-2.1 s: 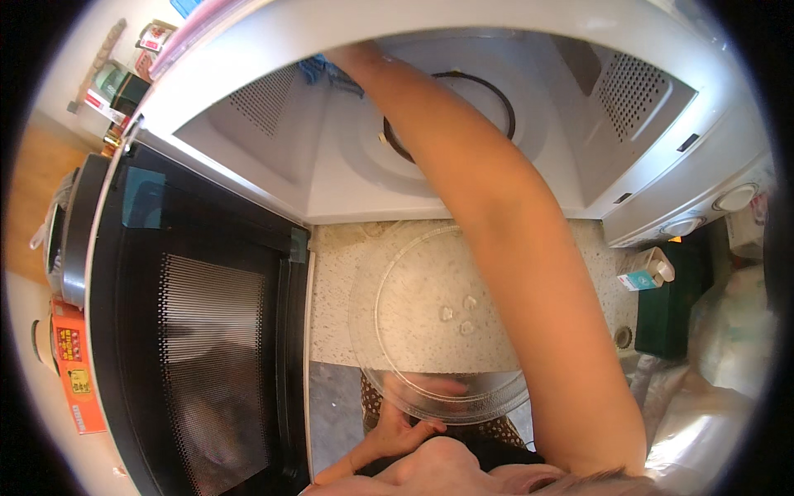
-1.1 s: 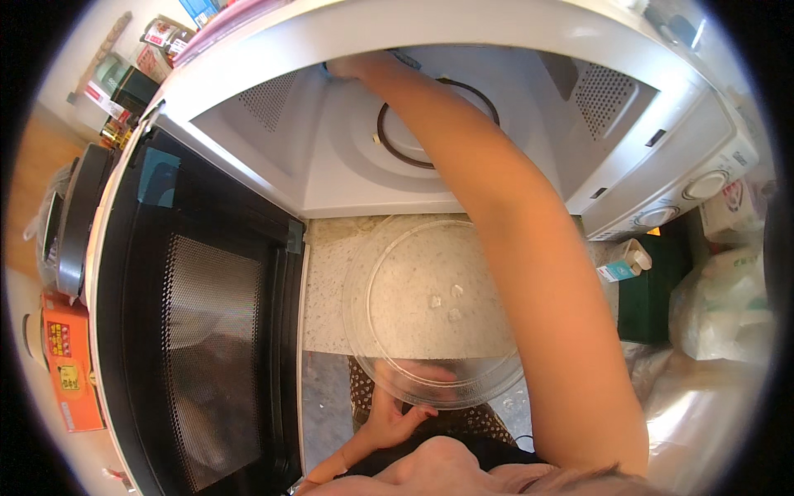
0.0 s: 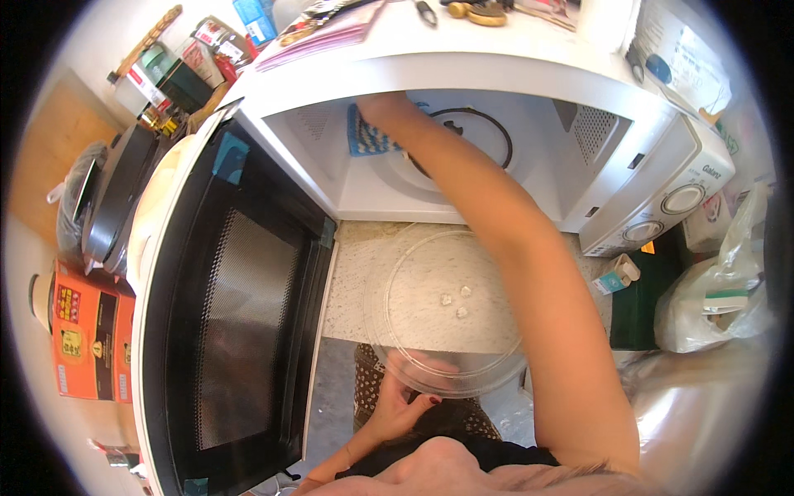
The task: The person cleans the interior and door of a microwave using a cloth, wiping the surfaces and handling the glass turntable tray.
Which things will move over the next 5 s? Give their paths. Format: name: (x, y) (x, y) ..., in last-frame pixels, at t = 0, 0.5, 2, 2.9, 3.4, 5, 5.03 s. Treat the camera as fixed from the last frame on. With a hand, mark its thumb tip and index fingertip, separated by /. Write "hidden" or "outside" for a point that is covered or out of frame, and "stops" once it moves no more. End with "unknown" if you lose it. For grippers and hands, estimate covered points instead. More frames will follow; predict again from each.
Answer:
blue and white striped cloth: (372, 131) (379, 163) (481, 229) (490, 239) (510, 246) (517, 341) (521, 346)
clear glass turntable tray: (452, 308) (454, 306) (462, 302) (463, 304) (415, 310) (423, 401) (421, 408)
left hand: (439, 395)/(424, 361) (445, 388)/(431, 355) (443, 375)/(433, 341) (436, 354)/(434, 337) (392, 360)/(392, 351) (386, 440)/(387, 434) (382, 446)/(384, 439)
right hand: (356, 79)/(356, 70) (364, 128)/(371, 116) (475, 215)/(484, 203) (505, 211)/(511, 204) (539, 218)/(537, 211) (572, 320)/(553, 306) (580, 324)/(561, 307)

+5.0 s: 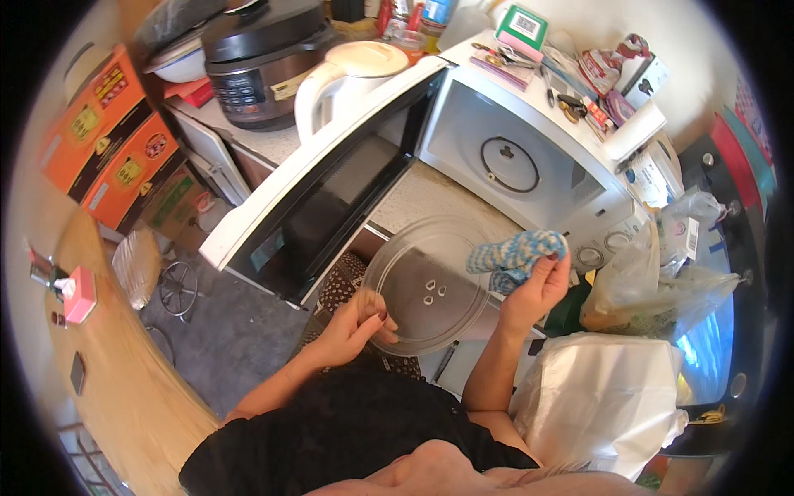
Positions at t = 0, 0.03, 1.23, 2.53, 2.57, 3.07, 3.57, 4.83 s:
blue and white striped cloth: (517, 255) (520, 257) (536, 244) (451, 260) (451, 261) (400, 296) (406, 319) (396, 319)
clear glass turntable tray: (432, 288) (430, 290) (120, 369) (132, 400) stops
left hand: (381, 315)/(383, 312) (378, 318)/(380, 314) (131, 412)/(126, 404) (374, 293)/(382, 278) (385, 282)/(390, 259) (398, 270)/(406, 263) (413, 303)/(418, 297) (405, 309)/(408, 299)
right hand: (549, 253)/(542, 243) (553, 254)/(546, 243) (577, 246)/(572, 226) (477, 229)/(461, 230) (475, 228)/(458, 228) (583, 264)/(565, 229) outside unknown

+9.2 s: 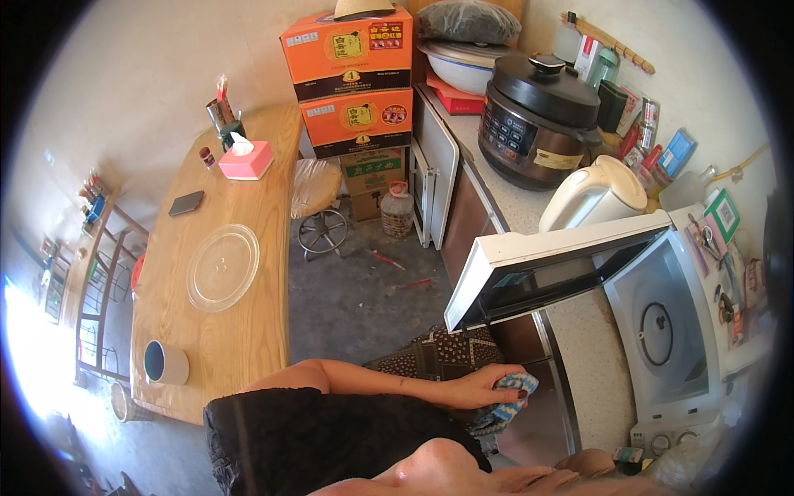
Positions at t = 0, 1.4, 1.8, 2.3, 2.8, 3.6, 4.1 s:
blue and white striped cloth: (507, 399) (502, 395) (501, 397) (510, 391) (593, 370) (623, 414) (625, 420)
left hand: (523, 397)/(529, 393) (518, 384)/(522, 382) (518, 385)/(522, 383) (524, 377)/(527, 374) (602, 335)/(613, 332) (638, 345)/(639, 345) (645, 337)/(648, 337)
right hand: outside (586, 349)/(603, 367) (583, 349)/(602, 367) (581, 353)/(597, 361) (599, 378)/(620, 363) (639, 424)/(638, 413) (637, 415)/(643, 416)

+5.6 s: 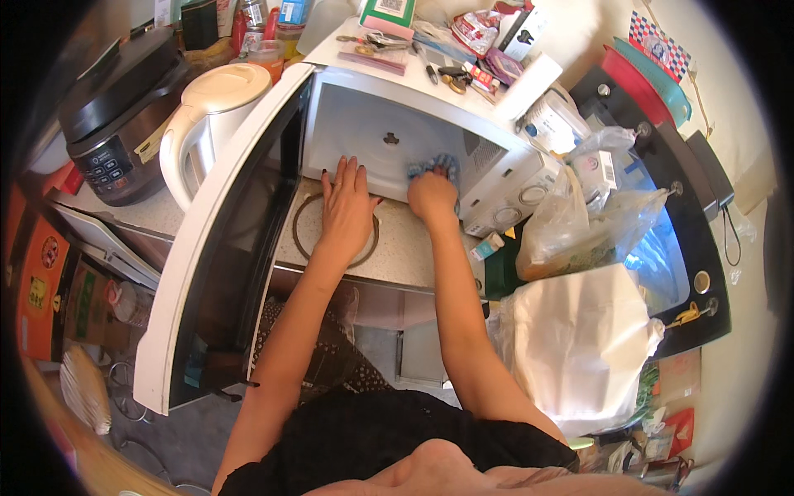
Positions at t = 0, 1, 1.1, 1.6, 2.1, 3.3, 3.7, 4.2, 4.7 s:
blue and white striped cloth: (437, 174) (431, 133) (428, 130) (382, 117) (427, 153) (382, 155) (375, 143) (360, 127) (374, 148)
left hand: (375, 199)/(360, 172) (367, 203)/(355, 163) (370, 203)/(357, 163) (366, 203)/(353, 163) (369, 199)/(355, 163) (366, 161)/(357, 148) (355, 151)/(351, 143) (350, 143)/(348, 133) (360, 167)/(356, 163)
right hand: (418, 179)/(429, 179) (415, 126)/(421, 120) (417, 120)/(424, 114) (363, 110)/(368, 104) (421, 154)/(426, 155) (376, 170)/(374, 167) (359, 168)/(362, 159) (349, 154)/(351, 141) (363, 178)/(366, 159)

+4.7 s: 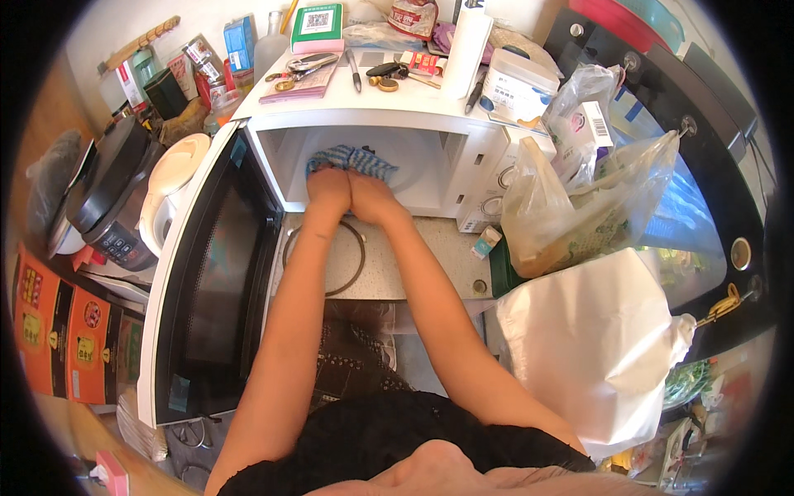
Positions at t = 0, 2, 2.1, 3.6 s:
blue and white striped cloth: (350, 164) (431, 195) (428, 198) (454, 172)
left hand: (341, 186)/(338, 182) (434, 210)/(435, 203) (440, 209)/(439, 202) (450, 148)/(454, 161)
right hand: (345, 197)/(345, 176) (427, 204)/(427, 184) (435, 201)/(435, 181) (480, 152)/(487, 129)

